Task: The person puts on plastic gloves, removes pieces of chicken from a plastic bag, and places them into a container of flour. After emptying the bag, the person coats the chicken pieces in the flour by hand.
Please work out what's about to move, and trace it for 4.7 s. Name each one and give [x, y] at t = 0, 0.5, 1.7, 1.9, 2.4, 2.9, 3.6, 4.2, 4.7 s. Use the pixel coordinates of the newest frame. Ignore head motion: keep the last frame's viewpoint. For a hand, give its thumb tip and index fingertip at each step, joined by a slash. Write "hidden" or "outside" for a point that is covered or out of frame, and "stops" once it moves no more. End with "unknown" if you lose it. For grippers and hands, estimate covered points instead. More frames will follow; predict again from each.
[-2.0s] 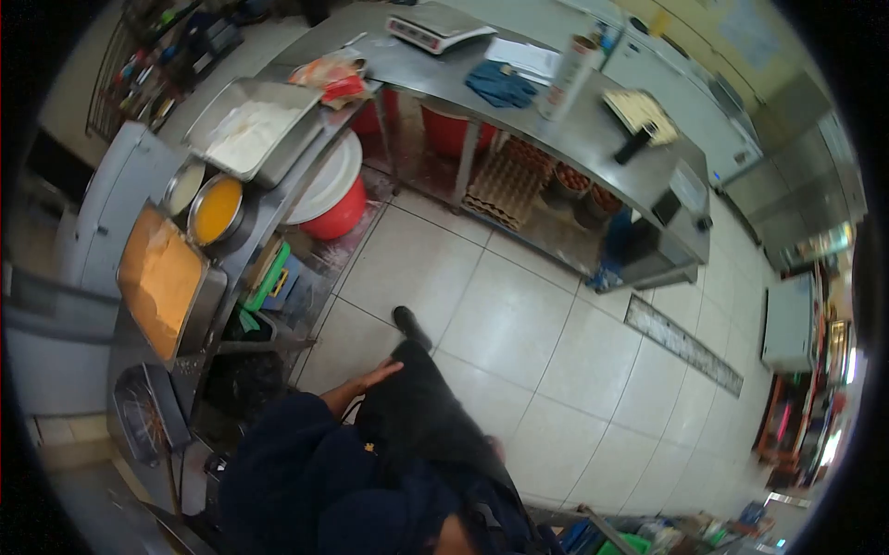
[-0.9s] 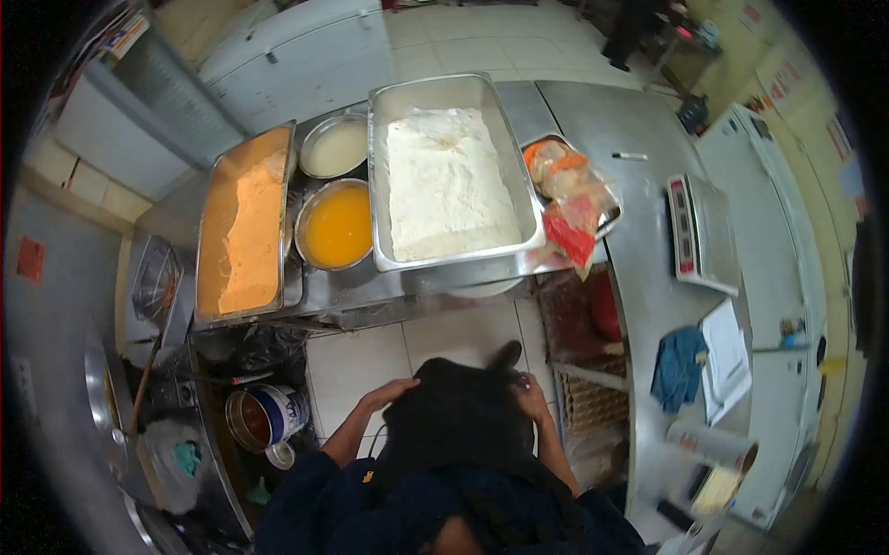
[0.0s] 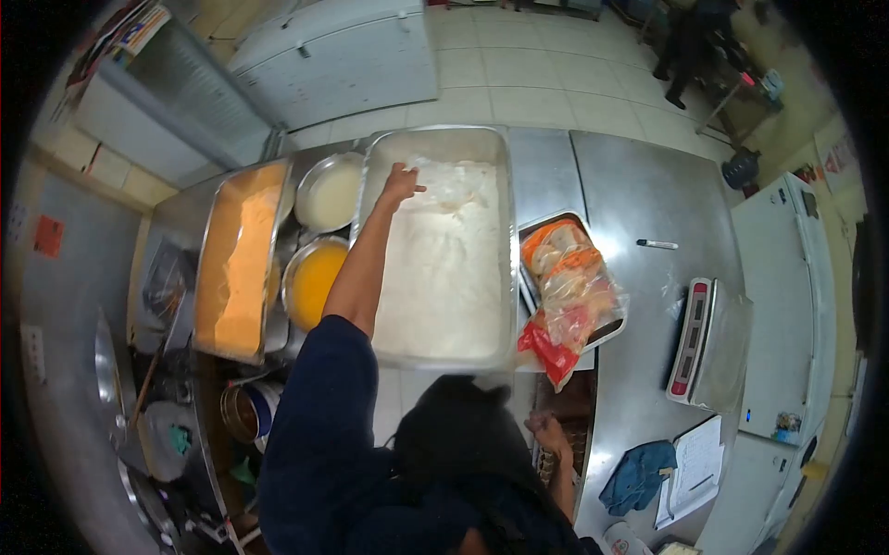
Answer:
clear plastic glove: [442, 185] [447, 172] [450, 350] [464, 358] [478, 357] [479, 347] [515, 340] [536, 337] [566, 356]
left hand: [421, 166]/[411, 163] [443, 135]/[430, 143] [458, 391]/[462, 380] [474, 407]/[477, 397] [475, 359]/[456, 337] [475, 354]/[450, 327] [546, 423]/[542, 420] [539, 399]/[545, 391] [550, 405]/[559, 398]
right hand: [527, 419]/[532, 414] [523, 392]/[529, 391] [477, 394]/[479, 361] [459, 370]/[464, 348] [505, 346]/[507, 342] [494, 374]/[486, 373] [513, 343]/[515, 315] [562, 331]/[535, 314] [609, 364]/[528, 319]

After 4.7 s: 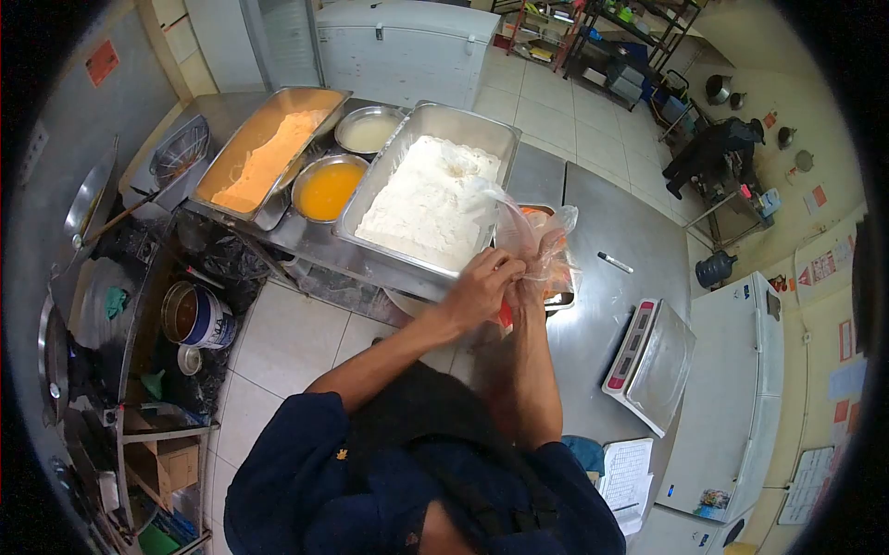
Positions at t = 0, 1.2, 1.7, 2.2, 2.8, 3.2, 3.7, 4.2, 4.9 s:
clear plastic glove: [531, 239] [539, 241] [552, 243] [519, 253] [497, 208] [455, 154] [484, 178] [495, 209] [472, 137]
clear plastic glove: [461, 164] [461, 164] [461, 164] [461, 164] [461, 164] [461, 164] [461, 164] [457, 150] [430, 128]
left hand: [512, 273]/[520, 265] [524, 266]/[518, 245] [513, 281]/[512, 277] [484, 271]/[481, 262] [469, 260]/[462, 247] [442, 178]/[444, 168] [446, 164]/[448, 165] [457, 131]/[457, 135] [427, 113]/[425, 122]
right hand: [565, 229]/[508, 204] [588, 224]/[550, 184] [615, 257]/[589, 192] [584, 248]/[543, 193] [545, 201]/[516, 169] [485, 132]/[470, 126] [513, 151]/[490, 145] [498, 182]/[491, 185] [453, 116]/[450, 117]

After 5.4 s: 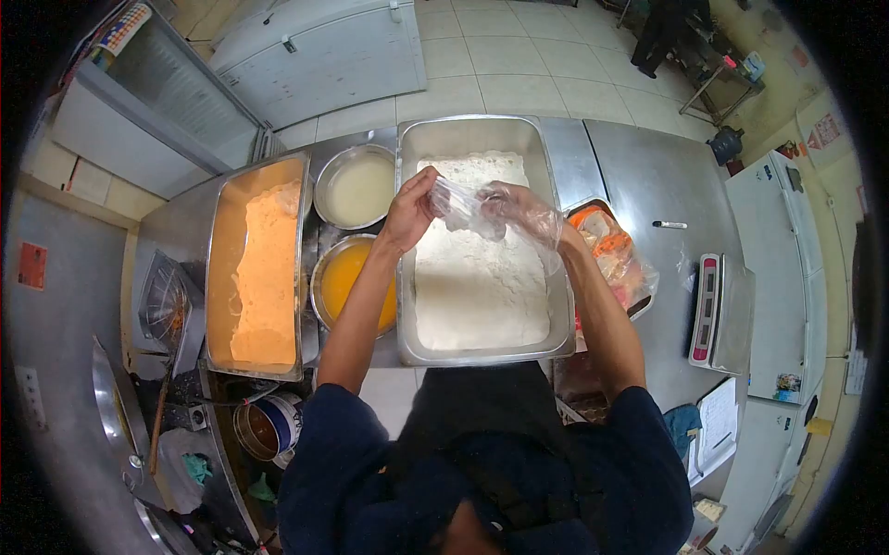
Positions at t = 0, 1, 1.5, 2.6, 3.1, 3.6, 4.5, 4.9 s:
clear plastic glove: [531, 215] [543, 237] [556, 224] [532, 220] [512, 240] [519, 235] [519, 249] [519, 250]
clear plastic glove: [465, 208] [477, 223] [474, 215] [462, 184] [453, 191] [459, 204] [461, 218] [458, 221]
left hand: [429, 170]/[438, 175] [453, 229]/[448, 222] [438, 198]/[434, 207] [413, 204]/[420, 195] [414, 205]/[430, 170] [431, 221]/[426, 195] [419, 226]/[424, 208] [418, 224]/[421, 211]
right hand: [483, 202]/[477, 200] [503, 238]/[502, 217] [503, 218]/[496, 205] [510, 189]/[503, 151] [459, 236]/[469, 215] [487, 208]/[487, 197] [475, 244]/[487, 218] [482, 237]/[492, 216]

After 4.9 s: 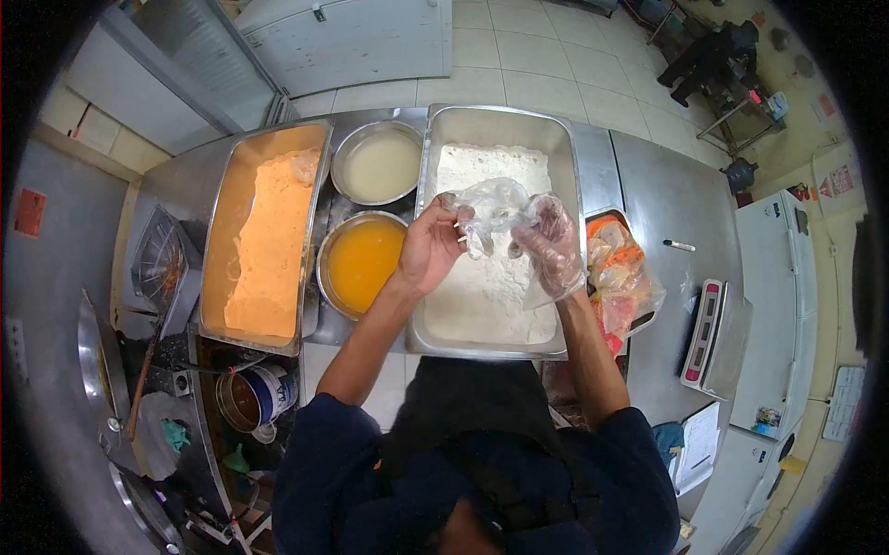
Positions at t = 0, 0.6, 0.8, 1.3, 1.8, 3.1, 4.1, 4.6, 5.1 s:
clear plastic glove: [551, 250] [532, 257] [538, 252] [538, 248] [534, 259] [533, 269] [524, 268] [526, 266] [533, 262]
clear plastic glove: [492, 211] [480, 211] [480, 211] [489, 216] [489, 232] [494, 240] [489, 233] stops
left hand: [451, 208]/[456, 196] [439, 201]/[449, 201] [456, 208]/[452, 198] [489, 232]/[470, 213] [465, 222]/[450, 226] [480, 249]/[472, 225] [482, 234]/[475, 218] [479, 230]/[474, 218] [473, 226]/[468, 213]
right hand: [517, 231]/[528, 211] [489, 261]/[501, 223] [499, 240]/[515, 215] [502, 218]/[517, 215] [491, 246]/[510, 237] [499, 254]/[514, 231] [490, 251]/[502, 235] stops

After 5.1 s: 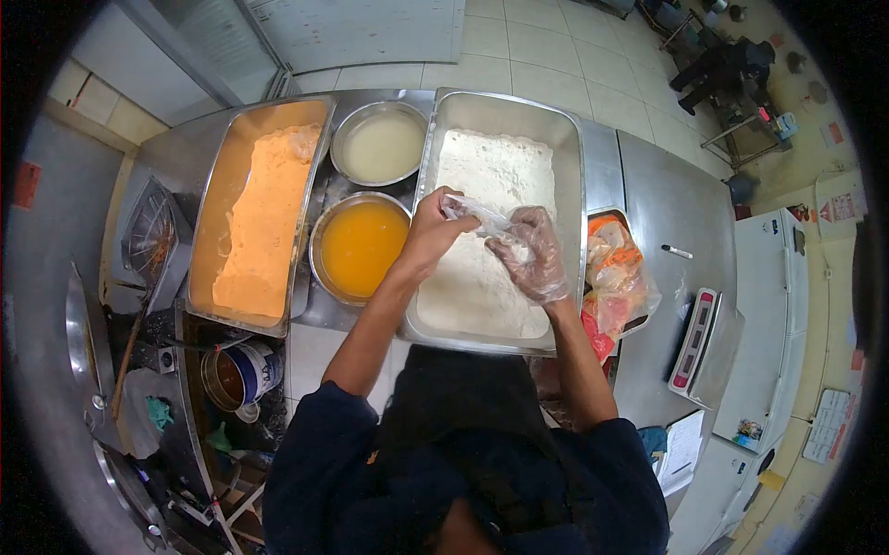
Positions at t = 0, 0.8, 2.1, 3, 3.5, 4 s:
clear plastic glove: [535, 257] [539, 239] [559, 237] [564, 247] [558, 268] [579, 267]
clear plastic glove: [486, 223] [493, 219] [499, 221] [496, 223] [495, 247] [522, 231]
left hand: [476, 214]/[471, 200] [484, 218]/[480, 207] [481, 247]/[482, 200] [469, 219]/[476, 208] [474, 225]/[475, 224] [487, 246]/[501, 229]
right hand: [491, 244]/[506, 227] [502, 217]/[518, 210] [527, 201]/[528, 203] [531, 217]/[526, 202] [504, 260]/[511, 246] [542, 257]/[550, 240]

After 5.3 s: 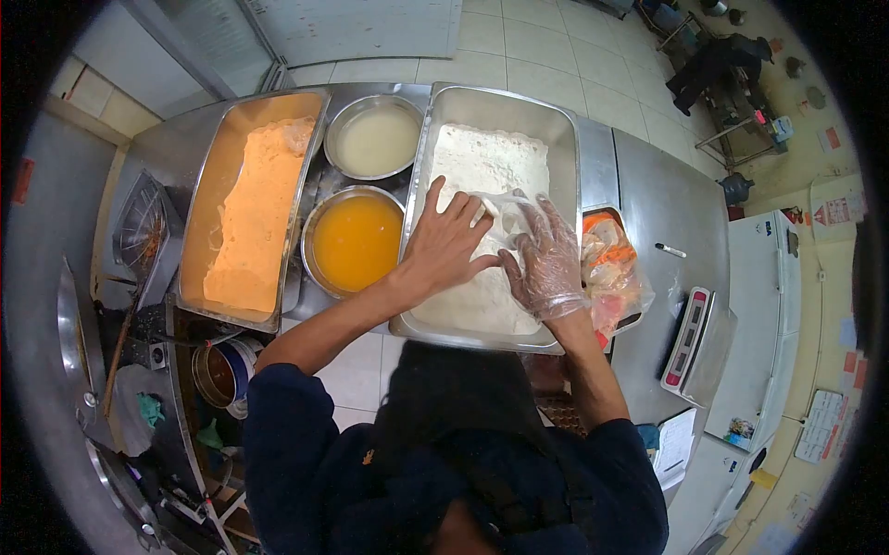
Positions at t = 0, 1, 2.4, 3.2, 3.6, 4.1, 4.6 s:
clear plastic glove: [547, 264] [567, 242] [513, 286] [492, 308] [498, 328] [536, 302] [541, 281]
clear plastic glove: [504, 219] [507, 241] [477, 234] [463, 259] [477, 281] [485, 308] [476, 299]
left hand: [499, 255]/[491, 208] [494, 278]/[484, 246] [474, 219]/[496, 226] [457, 239]/[483, 247] [469, 260]/[482, 275] [467, 271]/[496, 290] [446, 296]/[460, 285]
right hand: [510, 252]/[522, 241] [529, 223]/[535, 216] [489, 261]/[494, 248] [465, 291]/[471, 272] [476, 306]/[481, 291] [508, 289]/[499, 284] [513, 264]/[504, 260]

